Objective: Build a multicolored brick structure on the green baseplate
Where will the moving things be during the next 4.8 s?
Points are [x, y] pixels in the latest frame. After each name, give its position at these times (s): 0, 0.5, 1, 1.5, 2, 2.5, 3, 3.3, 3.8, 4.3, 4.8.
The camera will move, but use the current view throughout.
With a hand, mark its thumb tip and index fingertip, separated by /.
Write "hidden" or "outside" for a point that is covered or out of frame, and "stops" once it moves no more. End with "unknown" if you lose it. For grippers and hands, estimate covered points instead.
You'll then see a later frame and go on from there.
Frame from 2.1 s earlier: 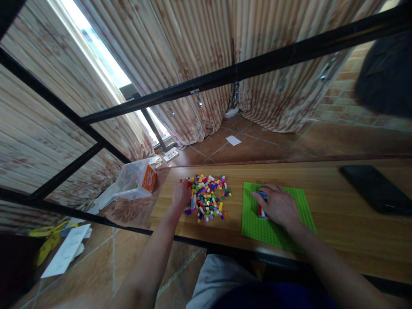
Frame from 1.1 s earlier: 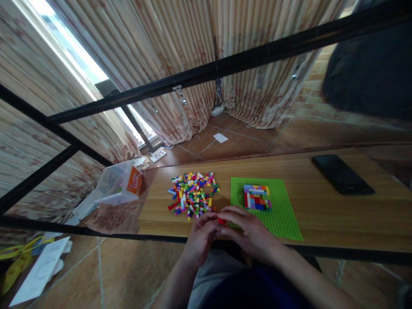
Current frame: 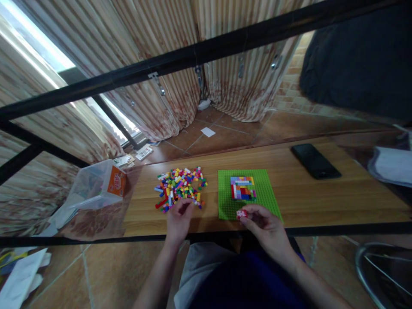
red brick: [243, 213] [246, 190] stops
left hand: [195, 204]/[194, 202] [184, 192]/[188, 189] [246, 201]/[250, 199] [249, 200]/[249, 191] [249, 202]/[244, 187] [250, 203]/[245, 186] [251, 204]/[245, 186] [252, 206]/[243, 188] [252, 209]/[243, 187] [246, 225]/[245, 209] [214, 220]/[216, 212]
right hand: [243, 218]/[243, 213] [246, 191]/[248, 189] [246, 193]/[249, 192] [250, 192]/[248, 193] [249, 191]/[247, 192] [252, 190]/[251, 191] [250, 183]/[251, 183] [250, 183]/[250, 183] [248, 184]/[248, 185] [246, 180]/[252, 175] [245, 184]/[253, 177]

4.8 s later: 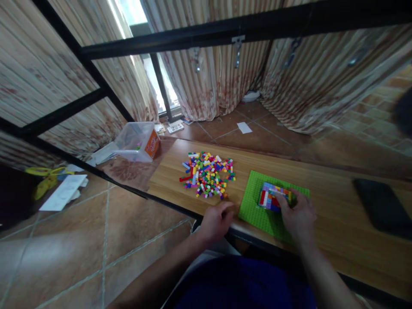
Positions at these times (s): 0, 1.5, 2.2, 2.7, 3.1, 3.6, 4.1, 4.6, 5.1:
long white brick: hidden hidden [233, 198] [257, 226] [302, 222] [295, 206] [291, 205] [286, 205] [284, 206]
long light blue brick: hidden [193, 178] [219, 201] [235, 215] [232, 209] [226, 202] stops
left hand: [232, 213]/[236, 207] [193, 183]/[193, 184] [216, 209]/[216, 202] [237, 218]/[235, 218] [234, 213]/[231, 212] [227, 205]/[227, 205] stops
right hand: [278, 193]/[289, 190] [222, 199]/[219, 196] [225, 196]/[223, 194] [250, 223]/[243, 217] [301, 222]/[294, 218] [297, 209]/[293, 205] [292, 207]/[288, 205] [283, 208]/[284, 211] [282, 210]/[281, 210]

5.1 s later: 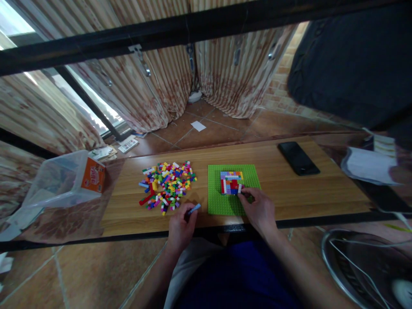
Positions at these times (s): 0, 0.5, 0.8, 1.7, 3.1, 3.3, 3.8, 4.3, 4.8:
long light blue brick: [194, 209] [195, 208] [195, 208] [196, 209] [209, 201] [216, 195] [231, 186] [226, 182] [230, 185]
left hand: [196, 211]/[197, 210] [196, 211]/[197, 210] [196, 211]/[197, 210] [197, 212]/[198, 212] [210, 203]/[213, 202] [216, 196]/[221, 195] [231, 189]/[235, 189] [225, 185]/[226, 183] [235, 190]/[232, 186]
right hand: [240, 193]/[241, 193] [237, 191]/[239, 187] [237, 191]/[240, 188] [240, 183]/[244, 177] [258, 181]/[251, 184] stops

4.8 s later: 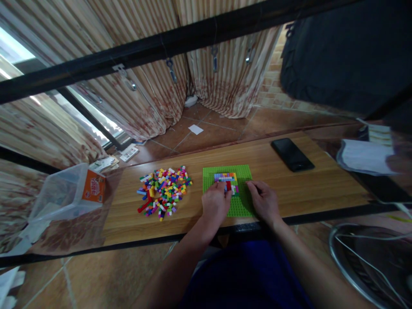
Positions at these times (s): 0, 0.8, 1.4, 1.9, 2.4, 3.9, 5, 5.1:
left hand: [229, 192]/[226, 188] [227, 195]/[226, 185] [228, 196]/[227, 189] [228, 197]/[225, 185] [225, 205]/[229, 189] [197, 213]/[197, 195] [175, 212]/[176, 208] [174, 211]/[176, 207]

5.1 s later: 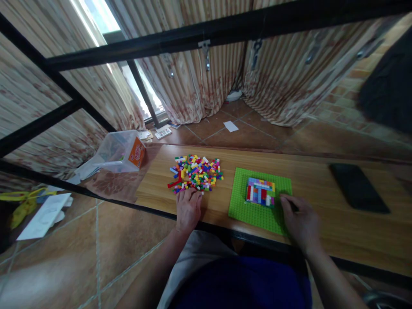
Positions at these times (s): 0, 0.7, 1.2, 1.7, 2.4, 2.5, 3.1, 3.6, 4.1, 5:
small purple brick: [202, 193] [231, 214] [252, 226] [274, 199] [279, 194] [281, 194] [269, 190] hidden hidden hidden
left hand: [201, 197]/[202, 194] [231, 209]/[233, 211] [257, 226]/[252, 218] [225, 204]/[226, 201] [223, 205]/[227, 203] [223, 205]/[227, 204] [224, 205]/[228, 204] [223, 206]/[228, 205] [221, 209]/[226, 207] [197, 204]/[194, 197]
right hand: [282, 199]/[279, 199] [286, 199]/[281, 198] [258, 229]/[249, 228] [277, 200]/[273, 200] [278, 195]/[276, 194] [281, 192]/[277, 194] [270, 189]/[272, 197] [295, 190]/[285, 195] [235, 213]/[232, 211] [209, 197]/[206, 198]

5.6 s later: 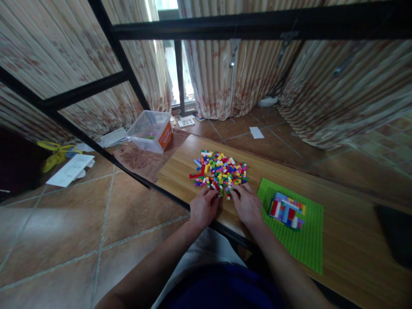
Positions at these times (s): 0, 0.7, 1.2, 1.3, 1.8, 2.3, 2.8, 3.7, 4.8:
small light green brick: [220, 195] [218, 194] [240, 217] [242, 223] [303, 236] [300, 220] [301, 218] [297, 213] [299, 213]
left hand: [217, 199]/[219, 194] [219, 197]/[220, 190] [243, 219]/[238, 225] [247, 225]/[240, 231] [247, 212]/[241, 216] [244, 212]/[240, 215] [244, 213]/[240, 215] [245, 213]/[241, 216] [240, 217]/[243, 216]
right hand: [232, 191]/[230, 188] [232, 194]/[229, 191] [239, 221]/[236, 221] [242, 225]/[239, 226] [307, 237]/[300, 231] [302, 223]/[299, 219] [303, 221]/[302, 218] [300, 215]/[298, 215] [244, 213]/[238, 210]

